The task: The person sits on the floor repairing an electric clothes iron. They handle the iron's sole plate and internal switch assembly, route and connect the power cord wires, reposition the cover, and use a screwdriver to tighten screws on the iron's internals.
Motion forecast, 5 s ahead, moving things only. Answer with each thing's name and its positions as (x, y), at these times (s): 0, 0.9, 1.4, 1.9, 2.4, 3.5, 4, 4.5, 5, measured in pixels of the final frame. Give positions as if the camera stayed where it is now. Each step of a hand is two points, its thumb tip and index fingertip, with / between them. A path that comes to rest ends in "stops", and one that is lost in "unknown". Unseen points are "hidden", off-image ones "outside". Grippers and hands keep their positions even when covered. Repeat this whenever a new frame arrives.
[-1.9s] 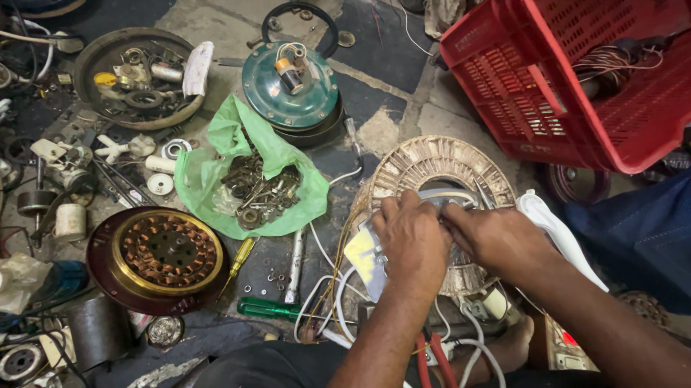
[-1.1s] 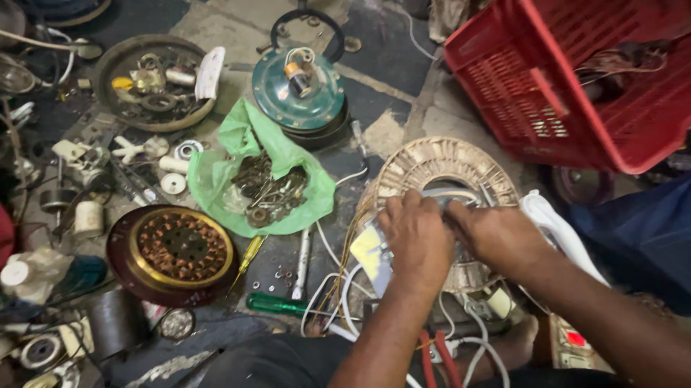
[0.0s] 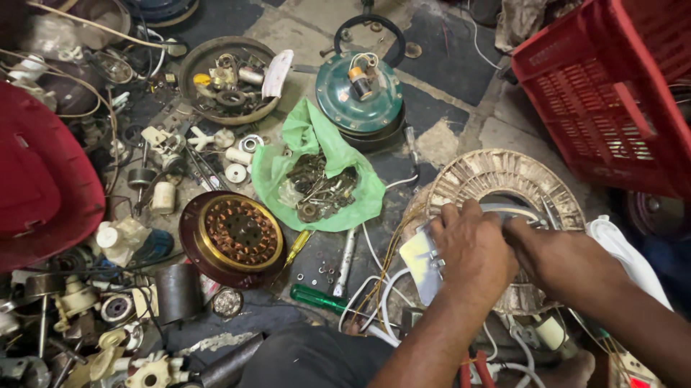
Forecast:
right hand: (516, 253)/(515, 230) (516, 248)/(523, 227) (512, 246)/(514, 225) (509, 250)/(516, 232) (525, 262)/(526, 246) (513, 259)/(518, 240) (516, 254)/(532, 243) (518, 258)/(522, 237) (526, 258)/(527, 244)

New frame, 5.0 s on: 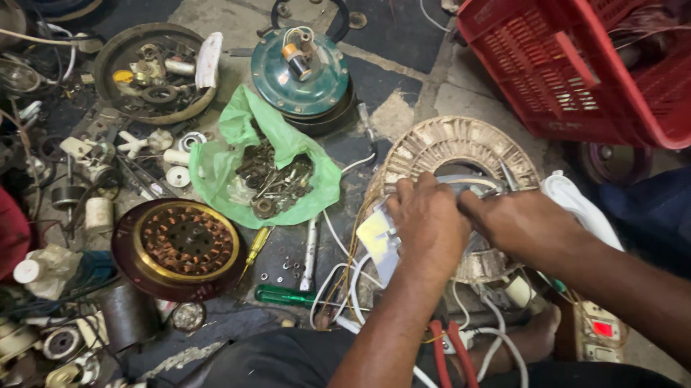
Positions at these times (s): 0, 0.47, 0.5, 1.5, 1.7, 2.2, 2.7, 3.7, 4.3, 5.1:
left hand: (456, 210)/(451, 198) (463, 217)/(450, 202) (463, 218)/(449, 202) (472, 217)/(455, 200) (472, 221)/(458, 202) (472, 222)/(458, 203) (474, 223)/(457, 201) (470, 221)/(457, 200) stops
right hand: (478, 221)/(478, 207) (468, 217)/(469, 199) (468, 217)/(469, 199) (472, 213)/(479, 198) (478, 218)/(479, 201) (477, 217)/(480, 202) (476, 216)/(480, 198) (476, 216)/(475, 199) (469, 213)/(468, 197) (476, 215)/(474, 197)

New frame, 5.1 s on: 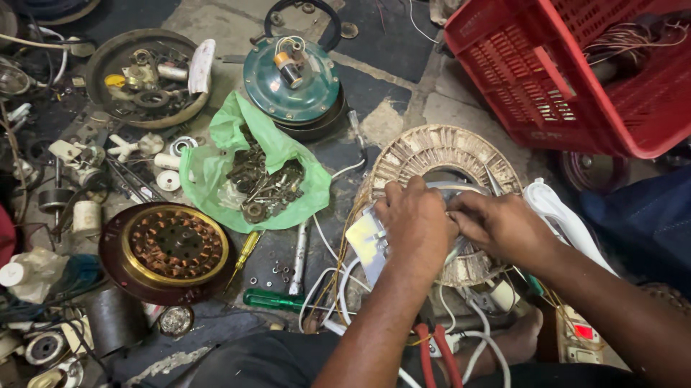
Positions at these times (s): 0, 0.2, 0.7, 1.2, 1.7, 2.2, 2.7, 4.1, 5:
clothes iron sole plate with switch assembly: (416, 231) (418, 231) (422, 229) (418, 230) (419, 231) (426, 232) (431, 231) (425, 238) (437, 249)
left hand: (448, 224)/(438, 206) (450, 226)/(440, 206) (454, 224)/(441, 205) (453, 225)/(439, 205) (453, 224)/(441, 204) (451, 227)/(439, 206) (455, 218)/(446, 208) (361, 260)/(370, 264) (376, 315)/(376, 312)
right hand: (453, 222)/(452, 206) (457, 228)/(459, 210) (456, 221)/(462, 207) (456, 223)/(453, 202) (460, 224)/(463, 208) (460, 230)/(460, 209) (462, 223)/(472, 215) (475, 287)/(479, 261) (482, 307)/(483, 286)

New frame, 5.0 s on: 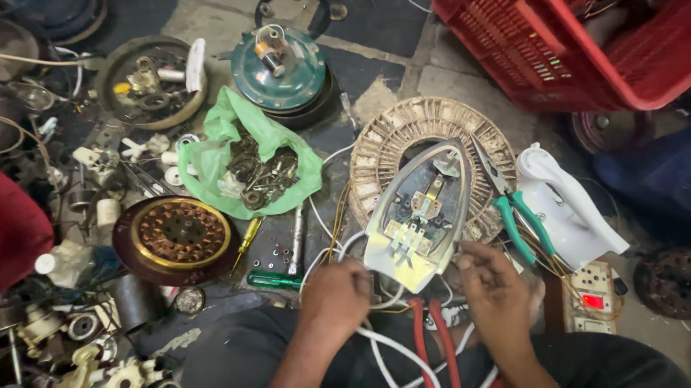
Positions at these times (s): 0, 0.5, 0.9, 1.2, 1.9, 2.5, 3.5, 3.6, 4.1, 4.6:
clothes iron sole plate with switch assembly: (419, 216) (422, 205) (425, 206) (432, 203) (441, 204) (427, 203) (427, 213) (425, 210) (421, 204) (421, 203)
left hand: (360, 278)/(362, 277) (399, 206)/(401, 197) (231, 183)/(235, 183) (267, 262)/(268, 253) (263, 240)/(268, 230) (263, 231)/(264, 220) (398, 199)/(397, 189) (389, 195)/(390, 186) (403, 210)/(400, 203) (410, 222)/(416, 216)
right hand: (463, 268)/(465, 248) (436, 238)/(434, 222) (454, 228)/(453, 212) (459, 225)/(460, 219) (470, 224)/(474, 222) (462, 222)/(464, 214) (468, 241)/(463, 233) (463, 238)/(459, 227) (443, 237)/(439, 229) (441, 235)/(435, 228)

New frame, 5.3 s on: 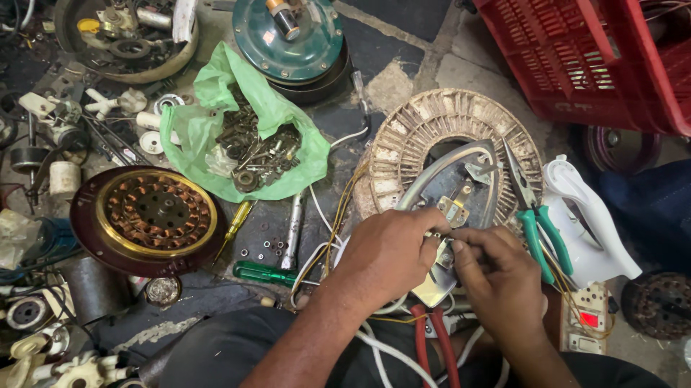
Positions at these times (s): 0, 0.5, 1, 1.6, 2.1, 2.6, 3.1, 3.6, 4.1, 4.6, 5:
left hand: (437, 242)/(440, 231) (428, 223)/(427, 195) (426, 223)/(425, 195) (428, 250)/(433, 244) (433, 262)/(440, 240) (440, 267)/(443, 247) (438, 272)/(443, 242) (435, 275)/(451, 242) (438, 270)/(439, 238) (437, 265)/(438, 237) (432, 263)/(431, 237)

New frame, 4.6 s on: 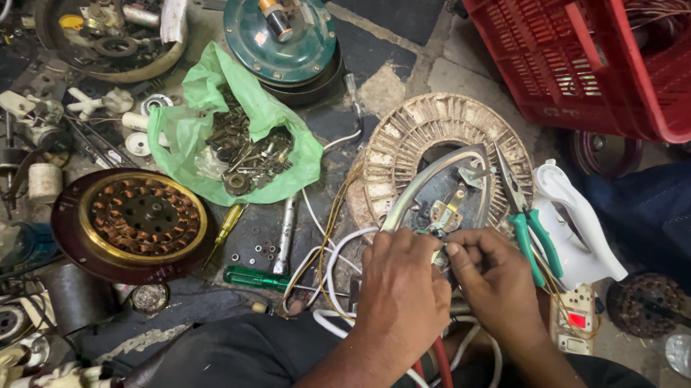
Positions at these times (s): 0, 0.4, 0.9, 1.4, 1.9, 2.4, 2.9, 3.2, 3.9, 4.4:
left hand: (434, 274)/(435, 245) (429, 272)/(428, 245) (430, 273)/(426, 248) (433, 274)/(423, 248) (430, 268)/(418, 249) (428, 268)/(423, 251) (429, 268)/(423, 249) (431, 268)/(427, 249) (437, 286)/(442, 246) (435, 273)/(427, 251)

